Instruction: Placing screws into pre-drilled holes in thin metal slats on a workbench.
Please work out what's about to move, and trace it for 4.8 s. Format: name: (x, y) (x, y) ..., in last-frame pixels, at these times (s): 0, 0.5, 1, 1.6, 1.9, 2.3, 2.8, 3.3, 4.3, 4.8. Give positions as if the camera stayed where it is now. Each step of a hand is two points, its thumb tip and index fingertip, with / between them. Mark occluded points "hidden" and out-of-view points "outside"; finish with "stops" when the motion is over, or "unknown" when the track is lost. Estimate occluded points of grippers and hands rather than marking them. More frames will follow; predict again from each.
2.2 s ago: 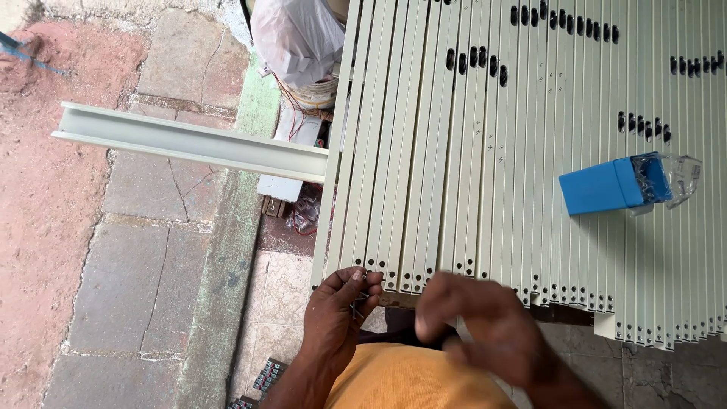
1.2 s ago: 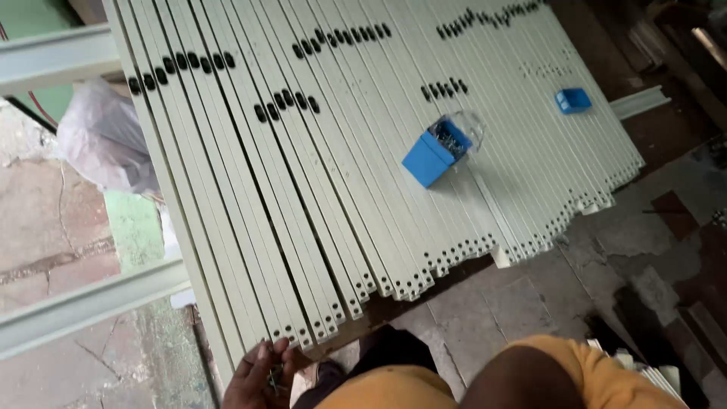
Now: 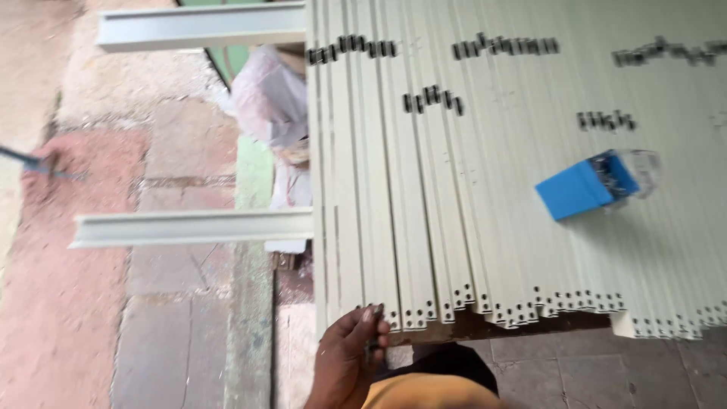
first bunch of silver screws: (370, 347) (377, 353) (342, 357) (336, 364) (336, 369) (353, 365) (368, 350) (344, 359) (359, 362) (341, 347)
silver screw: hidden hidden hidden hidden hidden (369, 327) (388, 314) hidden hidden hidden
left hand: (368, 314)/(377, 312) (379, 311)/(393, 334) (334, 336)/(337, 317) (328, 331)/(336, 327) (331, 333)/(339, 326) (353, 325)/(356, 329) (365, 313)/(372, 315) (329, 329)/(334, 321) (362, 325)/(369, 320) (328, 328)/(336, 314)
right hand: (421, 304)/(418, 292) (399, 321)/(395, 314) (402, 319)/(401, 316) (393, 325)/(392, 320) (394, 324)/(392, 319) (387, 333)/(382, 323) (400, 316)/(397, 311) (396, 331)/(392, 325) (385, 318)/(379, 309) (386, 308)/(383, 304)

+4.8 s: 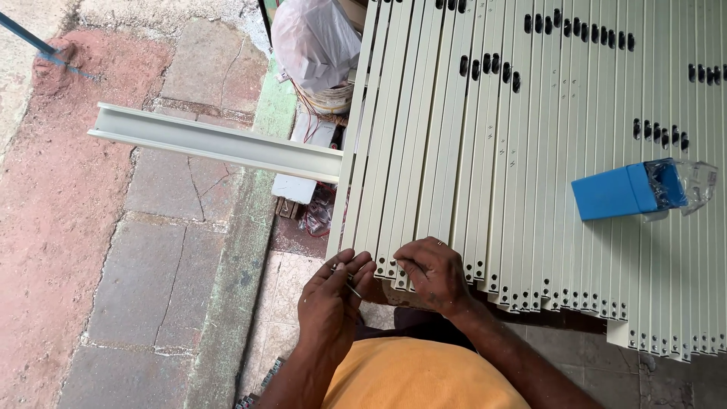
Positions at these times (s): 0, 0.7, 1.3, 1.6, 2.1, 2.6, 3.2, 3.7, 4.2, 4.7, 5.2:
first bunch of silver screws: (351, 286) (352, 301) (354, 284) (342, 290) (340, 294) (347, 296) (348, 299) (366, 294) (347, 274) hidden hidden
left hand: (342, 266)/(351, 255) (359, 263)/(360, 266) (351, 258)/(359, 253) (336, 257)/(350, 254) (339, 259)/(347, 255) (349, 261)/(350, 264) (352, 266)/(350, 267) (372, 260)/(371, 263) (348, 263)/(347, 248) (346, 263)/(330, 259) (373, 251)/(362, 244)
right hand: (401, 260)/(399, 255) (398, 262)/(395, 252) (403, 262)/(400, 257) (401, 270)/(400, 266) (402, 278)/(396, 270) (399, 278)/(396, 273) (398, 277)/(397, 272) (390, 267)/(386, 259) (397, 261)/(396, 256) (388, 270)/(387, 261) (391, 260)/(386, 253)

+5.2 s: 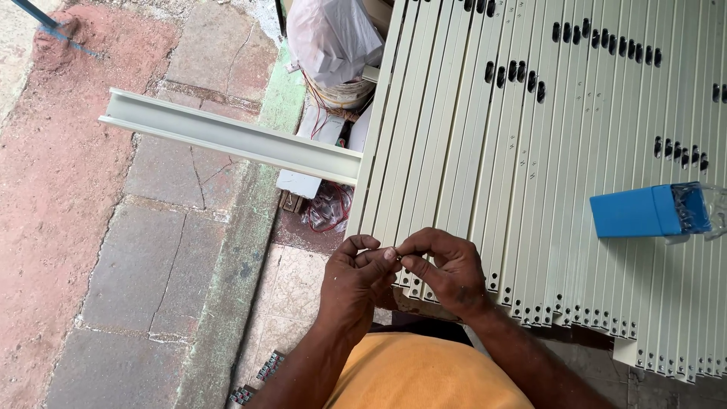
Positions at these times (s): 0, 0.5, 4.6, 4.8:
left hand: (387, 250)/(375, 243) (310, 250)/(307, 250) unknown
right hand: (406, 261)/(400, 254) (405, 275)/(404, 270) (612, 164)/(616, 160) (575, 132)/(587, 125)

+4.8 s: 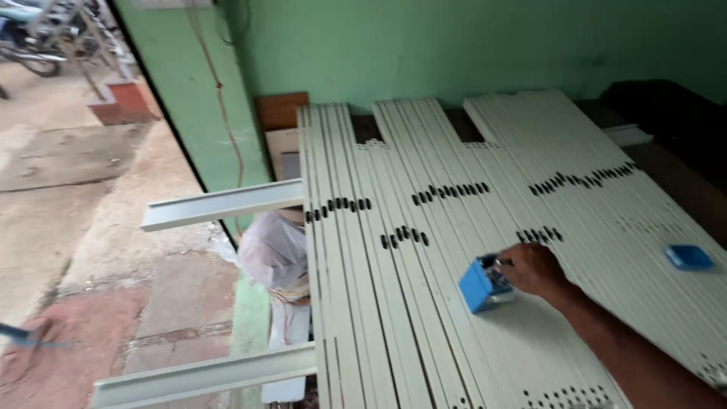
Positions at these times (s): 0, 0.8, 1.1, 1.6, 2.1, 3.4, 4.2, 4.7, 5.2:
second bunch of silver screws: (500, 262) (397, 397) outside outside outside outside outside outside outside
left hand: (269, 394)/(284, 382) (378, 379)/(400, 382) (389, 402)/(405, 395) outside/(407, 400) outside/(412, 403) outside outside outside outside
right hand: (498, 269)/(504, 259) outside/(394, 380) outside/(406, 405) outside outside outside/(416, 408) outside outside outside

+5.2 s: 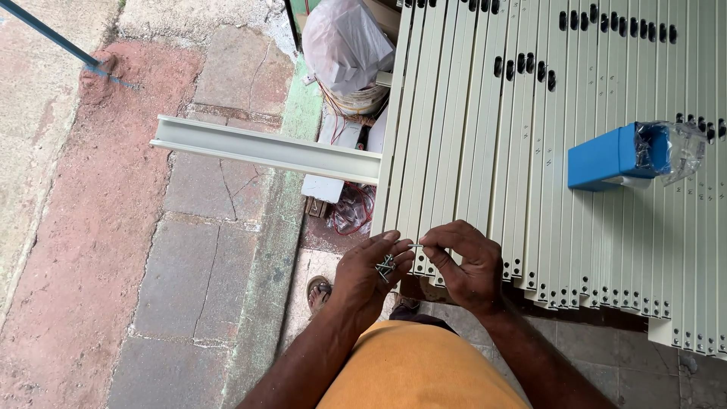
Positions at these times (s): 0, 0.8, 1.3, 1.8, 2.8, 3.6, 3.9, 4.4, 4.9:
second bunch of silver screws: (385, 267) (377, 265) (378, 270) (390, 276) (359, 260) (359, 260) (359, 261) (362, 260) (366, 262)
silver screw: hidden hidden (391, 239) (409, 251) (398, 270) hidden hidden hidden hidden
left hand: (398, 240)/(401, 241) (378, 243)/(386, 231) (382, 236)/(389, 242) (406, 244)/(406, 256) (353, 240)/(364, 228) (353, 240)/(364, 229) (357, 242)/(363, 228) (362, 243)/(368, 228) (360, 243)/(372, 230)
right hand: (424, 250)/(423, 245) (418, 271)/(413, 264) (417, 266)/(417, 252) (409, 259)/(410, 248) (404, 272)/(405, 265) (403, 272)/(400, 265) (403, 274)/(401, 266) (402, 273)/(405, 267) (393, 260)/(413, 261)

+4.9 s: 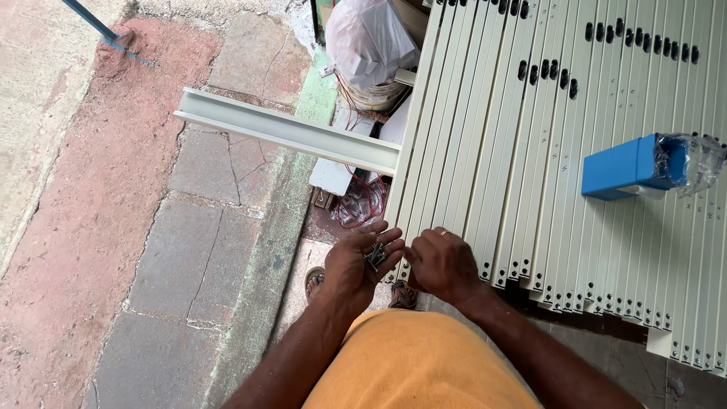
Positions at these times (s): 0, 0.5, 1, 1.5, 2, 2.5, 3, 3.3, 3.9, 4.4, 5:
left hand: (370, 236)/(382, 224) (384, 230)/(400, 229) (382, 230)/(384, 230) stops
right hand: (400, 256)/(420, 259) (399, 252)/(395, 244) (416, 259)/(416, 253) (407, 269)/(414, 268) (406, 269)/(411, 265) (408, 268)/(411, 263) (412, 270)/(406, 257) (407, 268)/(411, 264) (410, 272)/(410, 258) (413, 267)/(408, 264) (404, 263)/(410, 260)

